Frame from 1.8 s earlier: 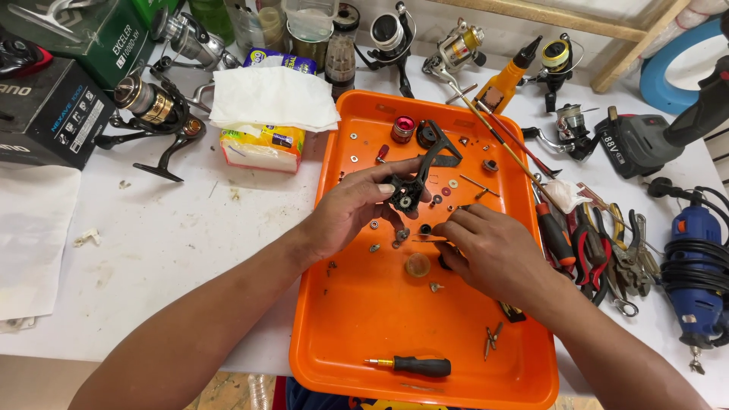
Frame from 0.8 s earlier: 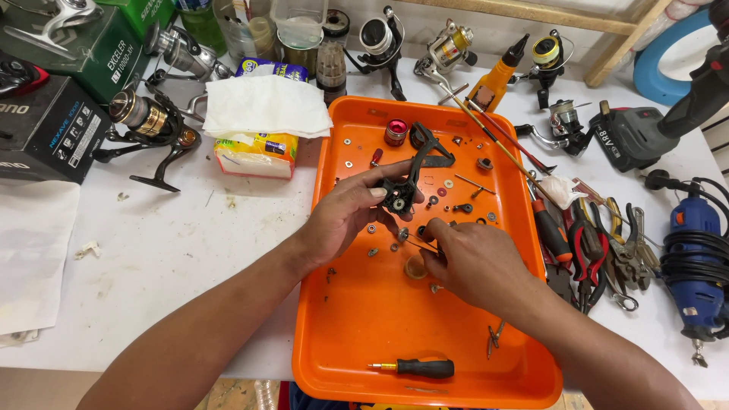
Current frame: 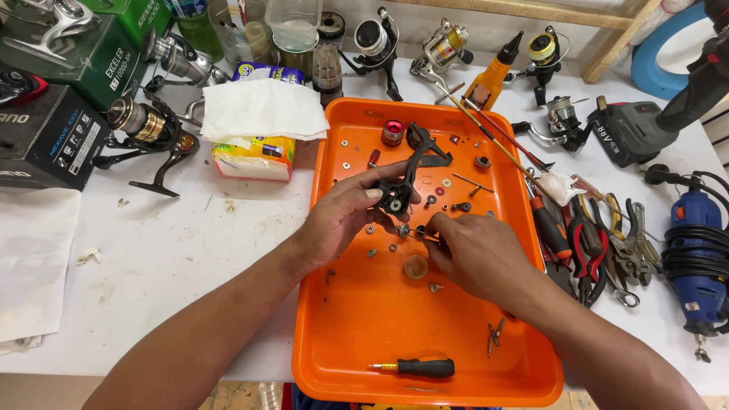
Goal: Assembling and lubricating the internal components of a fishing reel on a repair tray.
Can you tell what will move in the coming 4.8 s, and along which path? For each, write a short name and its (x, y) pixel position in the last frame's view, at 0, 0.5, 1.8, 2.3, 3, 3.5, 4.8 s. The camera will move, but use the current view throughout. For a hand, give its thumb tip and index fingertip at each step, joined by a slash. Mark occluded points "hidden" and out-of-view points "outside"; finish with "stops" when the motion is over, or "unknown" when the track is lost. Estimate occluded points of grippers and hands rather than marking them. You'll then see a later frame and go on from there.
metal tweezers: (427, 237) (442, 236) (438, 194) (436, 195) (437, 199) stops
silver drive gear with shaft: (403, 231) (417, 232) (399, 192) (398, 193) (397, 196) stops
left hand: (379, 197)/(412, 165) (377, 191)/(406, 160) (375, 184)/(416, 173) (374, 183)/(415, 176) (376, 184)/(417, 177) (377, 187)/(417, 179) (379, 172)/(421, 179)
right hand: (431, 246)/(437, 232) (439, 245)/(446, 231) (436, 200)/(434, 192) (430, 201)/(431, 191) (435, 205)/(431, 196) stops

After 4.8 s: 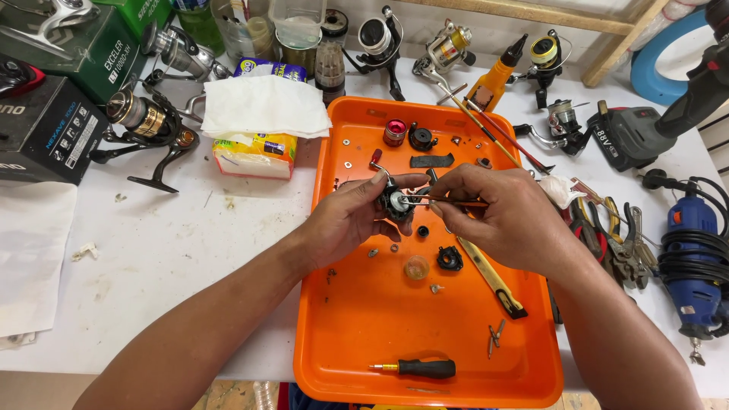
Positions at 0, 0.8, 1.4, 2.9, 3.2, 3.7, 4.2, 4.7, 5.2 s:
black fishing reel body frame: (401, 203) (398, 229) (402, 234) (406, 203) (409, 206) (416, 214) (417, 219) (417, 219) (392, 178)
metal tweezers: (437, 202) (441, 231) (440, 237) (458, 214) (459, 222) (467, 225) (467, 228) (467, 226) (497, 210)
silver drive gear with shaft: (399, 202) (395, 230) (401, 235) (413, 210) (415, 213) (419, 222) (421, 229) (420, 231) (393, 189)
left hand: (384, 172)/(426, 180) (385, 195)/(436, 198) (389, 218)/(436, 207) (415, 234)/(420, 171) (417, 236)/(425, 172) (420, 242)/(432, 182) (419, 252)/(435, 191) (417, 249)/(436, 192) (381, 194)/(385, 155)
right hand: (437, 205)/(433, 200) (434, 232)/(437, 225) (443, 247)/(436, 232) (456, 219)/(452, 208) (462, 225)/(456, 212) (470, 231)/(455, 215) (470, 233)/(454, 218) (471, 232)/(454, 218) (500, 225)/(497, 209)

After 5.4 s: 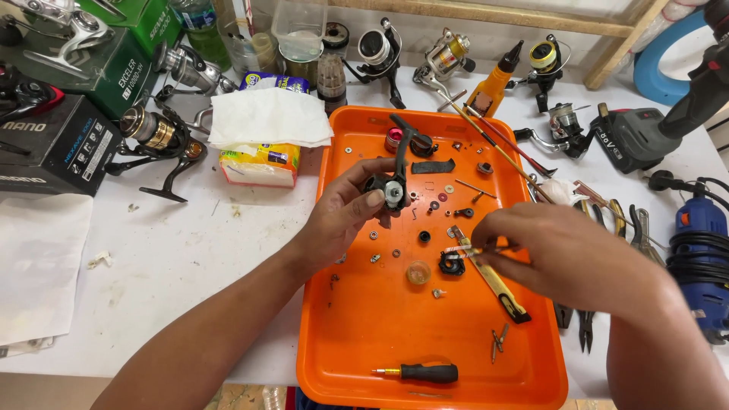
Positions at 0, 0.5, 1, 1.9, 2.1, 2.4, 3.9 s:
black fishing reel body frame: (394, 182) (399, 188) (409, 215) (430, 219) (430, 225) (432, 231) (435, 223)
metal tweezers: (469, 251) (457, 314) stops
silver drive gear with shaft: (393, 192) (390, 194) (399, 217) (416, 220) hidden hidden (426, 224)
left hand: (380, 195)/(398, 166) (369, 175)/(408, 177) (383, 188)/(420, 202) (421, 242)/(431, 199) (422, 246)/(434, 206) (418, 240)/(436, 214) (404, 210)/(430, 191)
right hand: (483, 261)/(481, 249) (460, 316)/(468, 314) (485, 220)/(476, 214) (485, 217)/(474, 209) (486, 222)/(475, 205) (484, 238)/(482, 211) (491, 208)/(478, 223)

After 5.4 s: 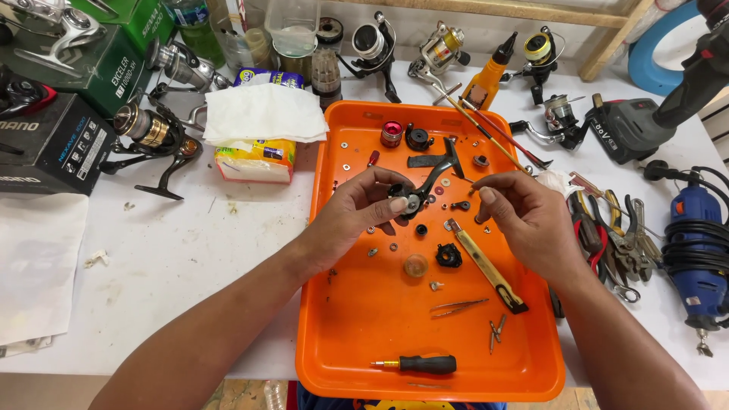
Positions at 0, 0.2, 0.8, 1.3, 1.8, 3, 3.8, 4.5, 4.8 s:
black fishing reel body frame: (417, 196) (411, 188) (420, 205) (421, 223) (421, 223) (417, 224) (395, 193) (399, 201) (394, 197)
metal tweezers: (458, 307) (458, 307) (455, 300) (465, 240) (462, 238) (458, 237) (445, 262) (386, 279) (414, 264)
silver drive gear with shaft: (411, 204) (406, 197) (418, 213) (423, 232) (424, 232) (424, 233) (408, 271) (375, 292) (376, 295)
left hand: (402, 201)/(409, 182) (398, 200)/(401, 171) (412, 229)/(426, 180) (420, 254)/(432, 199) (422, 254)/(432, 201) (420, 256)/(433, 213) (394, 205)/(410, 167) (387, 203)/(410, 176) (379, 185)/(412, 173)
right hand: (486, 191)/(476, 186) (471, 216)/(473, 219) (452, 309)/(444, 287) (455, 244)/(455, 230) (453, 242)/(452, 232) (452, 240)/(454, 233) (431, 265)/(426, 258) (398, 276)/(390, 273) (411, 272)/(408, 265)

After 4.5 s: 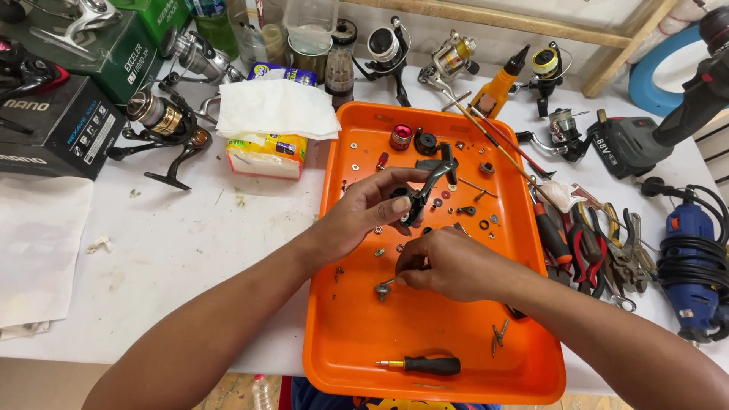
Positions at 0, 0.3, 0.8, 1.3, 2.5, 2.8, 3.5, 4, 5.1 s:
black fishing reel body frame: (415, 200) (410, 196) (406, 191) (389, 178) (391, 178) (390, 177) (412, 189) (423, 212) (423, 209)
metal tweezers: (399, 277) (430, 262) (435, 274) (391, 245) (394, 247) (392, 248) (440, 242) (444, 244) (438, 228)
small silver slider block: (379, 252) (379, 252) (379, 252) (379, 252) (379, 254) (380, 254) (418, 242) (422, 239) (419, 225)
left hand: (405, 201)/(426, 176) (398, 183)/(428, 174) (386, 171)/(424, 175) (370, 160)/(405, 154) (373, 162)/(404, 150) (374, 164)/(405, 151) (392, 188)/(424, 168) (401, 217)/(438, 191) (405, 217)/(432, 182)
right hand: (407, 275)/(398, 272) (422, 271)/(418, 264) (428, 281)/(425, 270) (400, 252)/(401, 243) (403, 252)/(398, 239) (401, 253)/(396, 240) (442, 252)/(451, 242) (468, 264)/(457, 252) (444, 233)/(454, 226)

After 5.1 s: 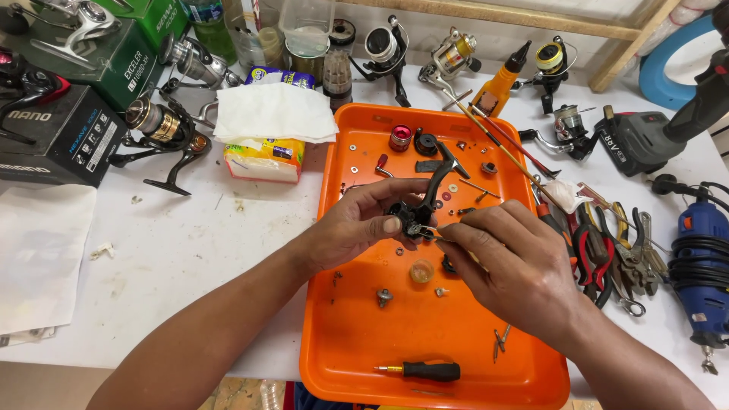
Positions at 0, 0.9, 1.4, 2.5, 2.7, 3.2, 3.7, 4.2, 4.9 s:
black fishing reel body frame: (418, 214) (420, 215) (422, 215) (412, 203) (414, 205) (416, 207) (402, 189) (397, 181) (395, 181)
metal tweezers: (432, 233) (434, 235) (433, 234) (425, 221) (425, 221) (421, 228) (444, 220) (403, 239) (393, 244)
small silver slider block: (413, 230) (415, 233) (375, 243) stops
left hand: (398, 222)/(427, 185) (402, 228)/(431, 191) (408, 226)/(434, 192) (395, 200)/(426, 182) (397, 206)/(426, 185) (399, 209)/(432, 188) (382, 183)/(413, 165) (380, 175)/(403, 155) (381, 176)/(403, 156)
right hand: (438, 239)/(448, 232) (440, 239)/(448, 233) (439, 238)/(445, 232) (427, 226)/(435, 220) (428, 224)/(433, 220) (425, 232)/(431, 224) (443, 225)/(450, 215) (409, 245)/(408, 232) (399, 255)/(395, 238)

